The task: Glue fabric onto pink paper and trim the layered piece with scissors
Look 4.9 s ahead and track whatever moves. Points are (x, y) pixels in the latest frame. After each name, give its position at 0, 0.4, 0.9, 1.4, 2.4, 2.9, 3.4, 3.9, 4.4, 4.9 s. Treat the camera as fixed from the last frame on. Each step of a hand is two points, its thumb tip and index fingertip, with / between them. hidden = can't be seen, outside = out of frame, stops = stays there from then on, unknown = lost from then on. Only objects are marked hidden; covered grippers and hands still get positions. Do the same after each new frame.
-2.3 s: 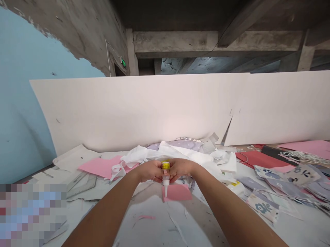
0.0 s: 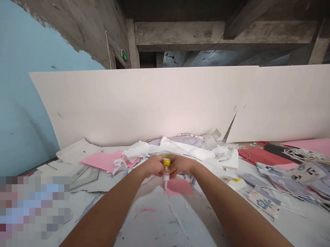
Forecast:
small glue bottle with yellow label: (167, 170) (166, 170) (166, 169) (166, 170) (165, 168) (165, 166) (165, 164) (166, 163) (168, 164) (170, 164)
right hand: (164, 173)/(163, 168) (164, 174)/(164, 168) (165, 172)/(164, 166) (164, 174)/(162, 168) (164, 170)/(165, 165) (165, 167)/(164, 162) (165, 166)/(165, 162) (166, 166)/(167, 162) (168, 167)/(168, 162) (171, 167)/(169, 162)

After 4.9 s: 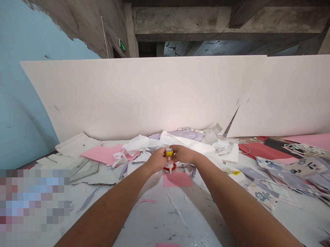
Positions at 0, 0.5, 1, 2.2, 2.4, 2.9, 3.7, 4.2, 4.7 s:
small glue bottle with yellow label: (170, 158) (173, 159) (175, 159) (180, 161) (180, 162) (182, 164) stops
left hand: (172, 160)/(172, 155) (176, 160)/(175, 154) (180, 159)/(179, 155) (185, 161)/(182, 156) (186, 161)/(183, 157) (189, 164)/(184, 160) (189, 165)/(185, 161) (189, 166)/(184, 163) (189, 167)/(182, 163)
right hand: (171, 160)/(169, 156) (175, 162)/(174, 157) (177, 162)/(176, 158) (180, 162)/(181, 160) (184, 166)/(182, 163) (182, 168)/(181, 164) (183, 170)/(182, 166) (182, 169)/(180, 166) (181, 170)/(179, 166)

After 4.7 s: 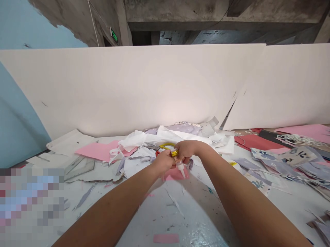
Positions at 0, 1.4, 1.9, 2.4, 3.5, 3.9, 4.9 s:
small glue bottle with yellow label: (178, 160) (174, 160) (172, 160) (170, 160) (168, 155) (164, 148) (165, 132)
left hand: (186, 160)/(180, 156) (179, 161)/(176, 155) (175, 162)/(174, 156) (173, 160)/(172, 156) (169, 153)/(169, 148) (161, 145)/(166, 141) (161, 129)/(169, 127)
right hand: (178, 164)/(177, 160) (173, 163)/(172, 158) (171, 162)/(169, 157) (169, 165)/(166, 158) (169, 154)/(165, 151) (169, 148)/(163, 141) (170, 119)/(168, 124)

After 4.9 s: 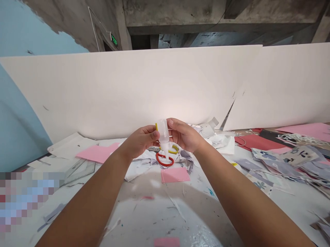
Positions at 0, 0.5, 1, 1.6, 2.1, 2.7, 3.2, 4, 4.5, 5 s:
small glue bottle with yellow label: (163, 134) (162, 135) (162, 137) (160, 139) (164, 142) (166, 159) (167, 160) (172, 161) (174, 161) (168, 158)
left hand: (160, 131)/(168, 129) (159, 136)/(167, 128) (160, 138)/(165, 131) (161, 136)/(161, 136) (164, 141)/(168, 140) (165, 157)/(169, 155) (167, 158)/(170, 157) (173, 160)/(175, 159) (174, 161)/(176, 162) (170, 156)/(168, 157)
right hand: (168, 121)/(167, 127) (167, 126)/(164, 127) (166, 130)/(165, 130) (164, 131)/(166, 133) (167, 138)/(169, 137) (169, 153)/(169, 152) (171, 155)/(170, 152) (175, 156)/(175, 153) (177, 157)/(176, 153) (169, 154)/(170, 151)

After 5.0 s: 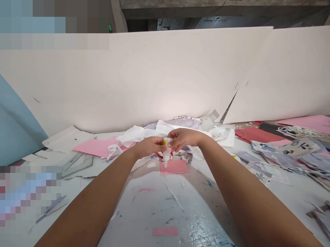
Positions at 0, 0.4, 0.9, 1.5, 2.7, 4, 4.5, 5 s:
small glue bottle with yellow label: (167, 150) (167, 156) (168, 156) (168, 156) (168, 157) (167, 157) (167, 156) (174, 156)
left hand: (169, 149)/(167, 149) (169, 154)/(164, 154) (165, 157)/(166, 155) (158, 169)/(156, 167) (161, 165)/(158, 166) (158, 164)/(157, 163) stops
right hand: (168, 146)/(169, 143) (168, 153)/(171, 148) (168, 153)/(171, 150) (168, 154)/(172, 148) (168, 153)/(171, 150) (168, 154)/(170, 149) (168, 154)/(171, 149) (174, 153)/(177, 148)

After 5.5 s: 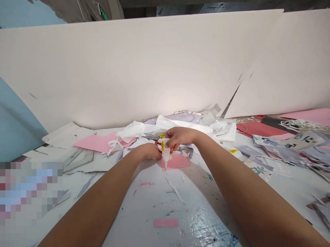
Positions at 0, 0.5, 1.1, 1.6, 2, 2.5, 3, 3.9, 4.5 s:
small glue bottle with yellow label: (166, 150) (171, 150) (172, 149) (174, 150) (182, 148) (179, 148) (174, 149) (177, 149) (173, 148)
right hand: (166, 148)/(168, 144) (171, 148)/(174, 142) (172, 147)/(175, 142) (173, 147)/(176, 142) (181, 144)/(183, 140) (178, 146)/(181, 140) (174, 146)/(177, 142) stops

